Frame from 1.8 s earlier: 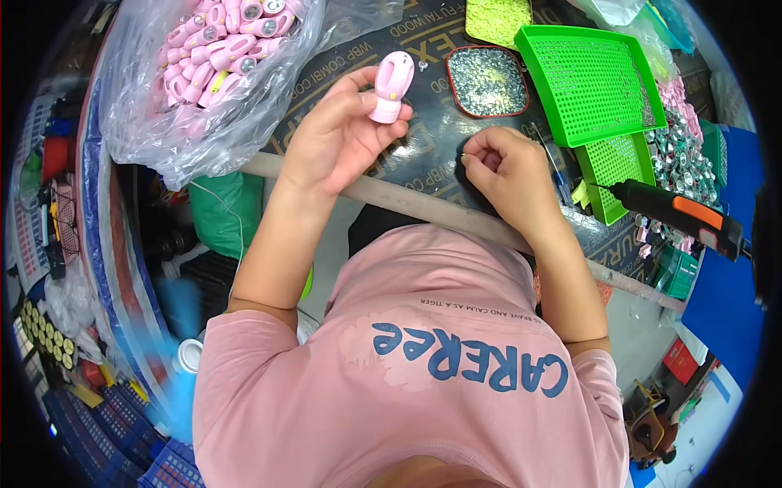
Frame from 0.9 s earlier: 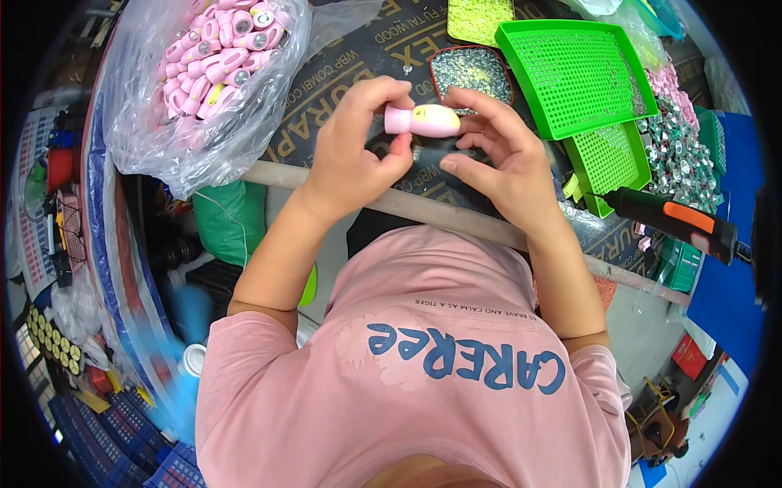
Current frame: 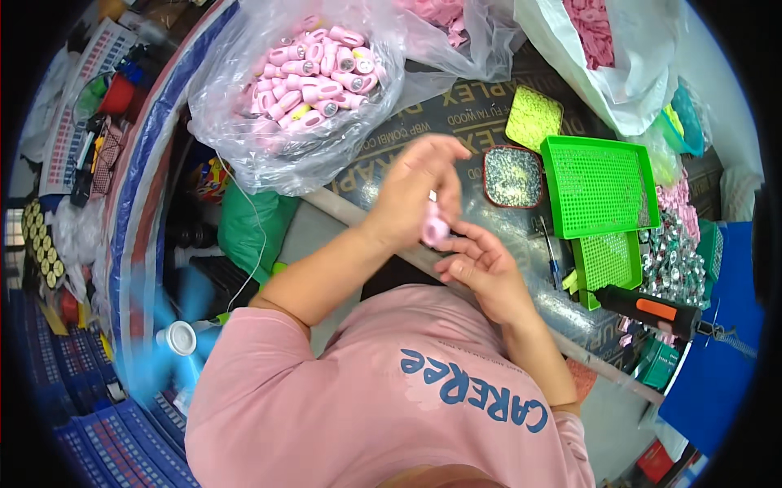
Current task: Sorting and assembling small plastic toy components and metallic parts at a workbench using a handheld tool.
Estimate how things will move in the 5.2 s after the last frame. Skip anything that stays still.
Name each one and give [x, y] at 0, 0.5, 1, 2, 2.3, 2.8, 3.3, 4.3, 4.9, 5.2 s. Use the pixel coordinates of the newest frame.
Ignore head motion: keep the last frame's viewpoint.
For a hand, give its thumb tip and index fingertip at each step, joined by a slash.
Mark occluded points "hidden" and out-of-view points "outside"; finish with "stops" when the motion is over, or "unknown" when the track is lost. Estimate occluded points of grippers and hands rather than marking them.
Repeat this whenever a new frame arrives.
bright green perforated tray: [600, 185] [600, 185] [600, 185] [614, 201] [597, 183] [569, 153] [665, 176] [720, 136] [708, 179] [705, 186]
left hand: [446, 150]/[463, 155] [326, 19]/[322, 6] [474, 159]/[486, 128] [573, 153]/[567, 121] [538, 137]/[531, 103] [489, 98]/[488, 74] [614, 107]/[612, 95] [439, 240]/[454, 226] [434, 241]/[448, 225] [437, 245]/[454, 229]
right hand: [454, 263]/[451, 228] [503, 301]/[502, 273] [661, 280]/[659, 275] [662, 248]/[662, 247] [654, 226]/[656, 221] [666, 228]/[652, 220] [708, 238]/[700, 234] [727, 178]/[721, 179] [702, 182]/[705, 183] [699, 186]/[698, 182]

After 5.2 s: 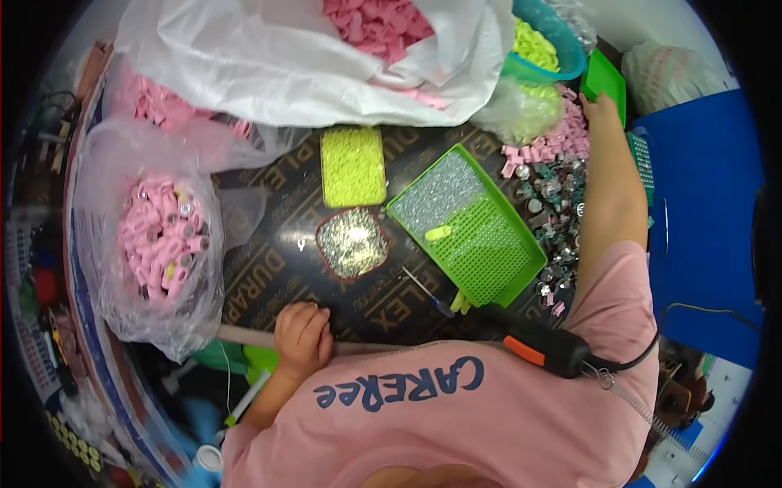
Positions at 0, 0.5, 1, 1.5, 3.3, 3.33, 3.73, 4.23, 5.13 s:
small red tray of metal bits: [352, 243] [352, 243] [352, 243] [352, 243] [352, 238] [351, 239] [345, 241] [322, 238] [331, 188]
small tray of yellow bits: [353, 166] [353, 166] [353, 166] [353, 166] [353, 166] [353, 166] [353, 166] [351, 154] [348, 192]
yellow-green oval plastic piece: [437, 232] [437, 232] [501, 230] hidden hidden hidden hidden hidden hidden
left hand: [324, 326]/[326, 312] [323, 325]/[326, 314] [357, 315]/[368, 297] [441, 268]/[457, 260] [312, 221]/[308, 203] [314, 221]/[310, 204] [311, 220]/[307, 207] [290, 214]/[283, 198] [293, 169]/[282, 150]
right hand: [597, 88]/[595, 83] [470, 223]/[466, 208] [507, 233]/[494, 212] [481, 339]/[476, 327] [526, 239]/[521, 229] [519, 240]/[514, 231] [398, 174]/[397, 159] [374, 142]/[381, 125] [355, 157]/[363, 162]

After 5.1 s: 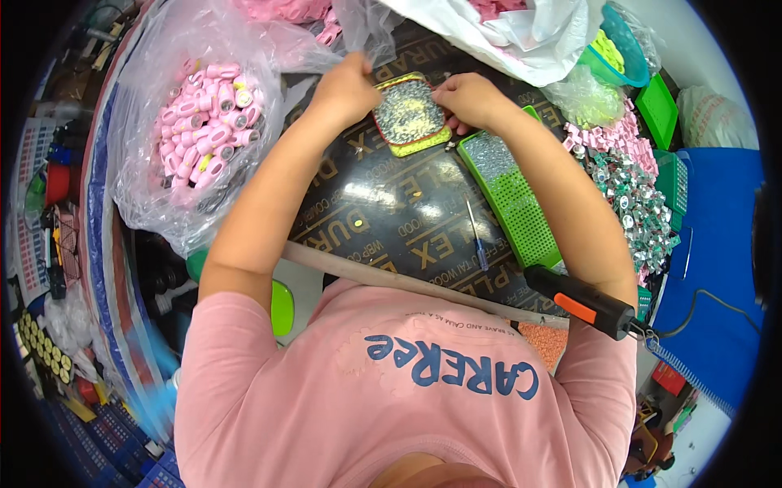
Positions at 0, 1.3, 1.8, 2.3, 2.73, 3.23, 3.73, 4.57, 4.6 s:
small red tray of metal bits: [408, 111] [657, 58] [600, 29] [617, 19] [617, 19] [617, 19] hidden hidden hidden
small tray of yellow bits: [415, 127] [614, 60] [576, 38] hidden hidden hidden hidden hidden hidden
teal basin of yellow-green pieces: [615, 49] [615, 49] [615, 49] [606, 35] [598, 18] outside outside hidden hidden
small clear bag of yellow parts: [589, 99] [589, 99] [589, 99] [589, 99] [589, 99] [589, 99] [604, 46] hidden hidden
left hand: [366, 92]/[358, 73] [363, 186]/[369, 160] [336, 231]/[336, 213] [337, 229]/[338, 214] [335, 227]/[337, 214] [337, 228]/[339, 215] [333, 222]/[335, 211] [461, 231]/[473, 229] [463, 231]/[474, 229]
right hand: [429, 97]/[434, 105] [640, 68]/[635, 68] [586, 36]/[585, 41] [608, 61]/[622, 58] [591, 50]/[603, 48] [568, 90]/[559, 41] [616, 29]/[617, 30] [580, 263]/[588, 250] [575, 267]/[589, 251]

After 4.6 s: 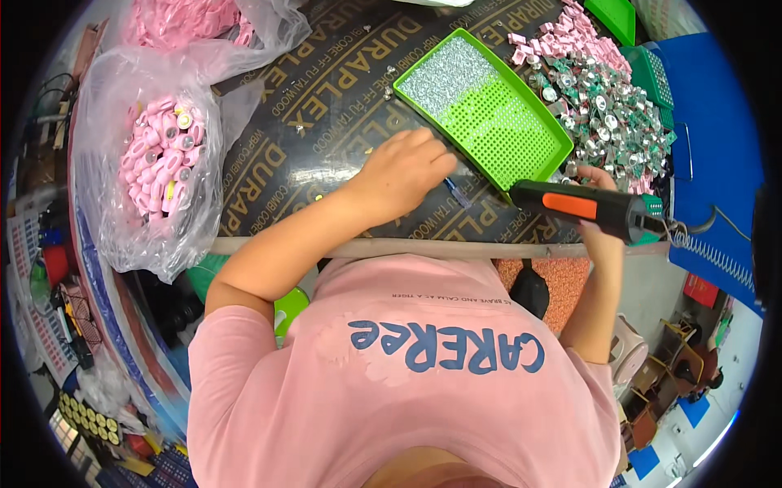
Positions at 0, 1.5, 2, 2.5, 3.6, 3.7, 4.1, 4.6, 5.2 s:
small blue screwdriver: [451, 188] [314, 47] [303, 63] [302, 67] [315, 71] [317, 77] [294, 87] [298, 81] [278, 97]
left hand: [432, 176]/[442, 171] [301, 57]/[306, 46] [297, 68]/[302, 51] [298, 79]/[301, 63] [312, 85]/[316, 72] [312, 89]/[315, 75] [296, 101]/[299, 90] [303, 95]/[305, 81] [284, 105]/[292, 96]
right hand: [571, 189]/[581, 168] [441, 241]/[438, 233] [361, 51]/[373, 38] [369, 129]/[366, 109] [466, 191]/[459, 162] [442, 175]/[431, 152] [354, 99]/[340, 90] [339, 118]/[335, 98] [336, 118]/[330, 110]

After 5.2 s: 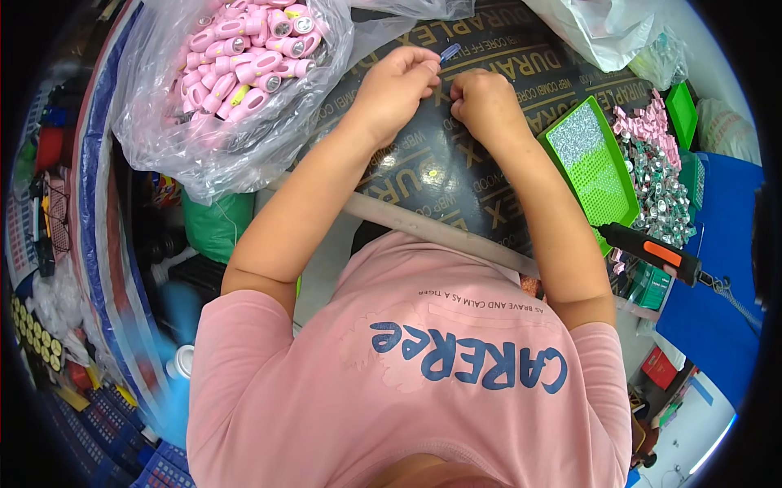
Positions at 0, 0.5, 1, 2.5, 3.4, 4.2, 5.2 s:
small blue screwdriver: [444, 56] [432, 67] stops
black and orange electric screwdriver: [650, 251] [650, 251] [650, 251] [650, 251] [650, 251] [650, 251] [697, 239]
handful of small metal parts: hidden hidden [390, 125] [382, 156] [411, 145] [415, 142] [392, 127]
left hand: [435, 65]/[439, 62] [424, 73]/[456, 85] [381, 90]/[410, 104] [369, 124]/[402, 136] [396, 111]/[428, 126] [402, 109]/[432, 123] [373, 96]/[401, 106]
right hand: [460, 103]/[457, 93] [450, 100]/[444, 92] [474, 111]/[473, 86] [412, 147]/[406, 136] [471, 114]/[467, 101] [473, 116]/[469, 107] unknown

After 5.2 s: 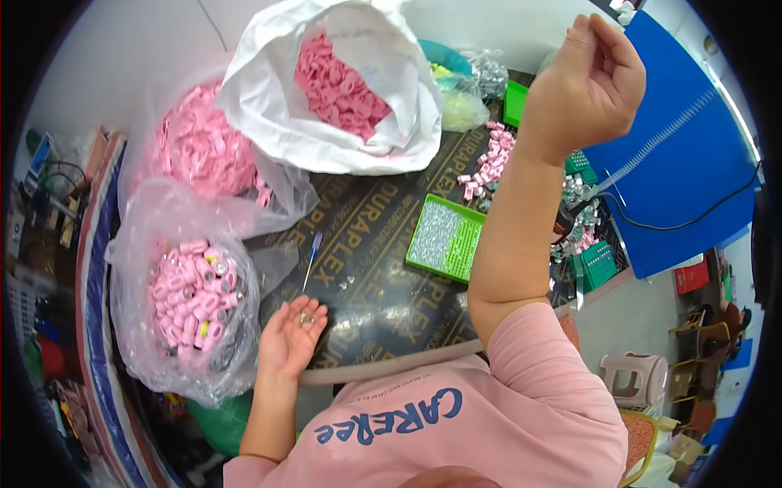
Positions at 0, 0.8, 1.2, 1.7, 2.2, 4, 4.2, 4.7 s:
lime green tray of screws: [456, 242] [456, 242] [456, 242] [456, 242] [456, 242] [463, 243] [465, 245] [393, 286]
black and orange electric screwdriver: [563, 222] [542, 201] stops
clear bag of pink toy flashlights: [189, 296] [189, 296] [189, 296] [195, 304] [175, 281] [168, 279] [178, 274] [178, 274]
handful of small metal parts: [305, 318] [320, 319] [305, 342] [227, 400] hidden hidden hidden hidden
left hand: [284, 303]/[305, 301] [301, 305]/[319, 301] [288, 331]/[305, 325] [212, 388]/[218, 389] [118, 341]/[129, 344] [162, 268]/[136, 257] [352, 241]/[347, 222] [290, 276]/[291, 269]
right hand: [582, 19]/[596, 20] [360, 278]/[354, 270] [328, 299]/[322, 299] [241, 350]/[217, 339] [215, 286]/[221, 291] [512, 265]/[518, 258] [520, 270]/[527, 268] [450, 277]/[453, 269]

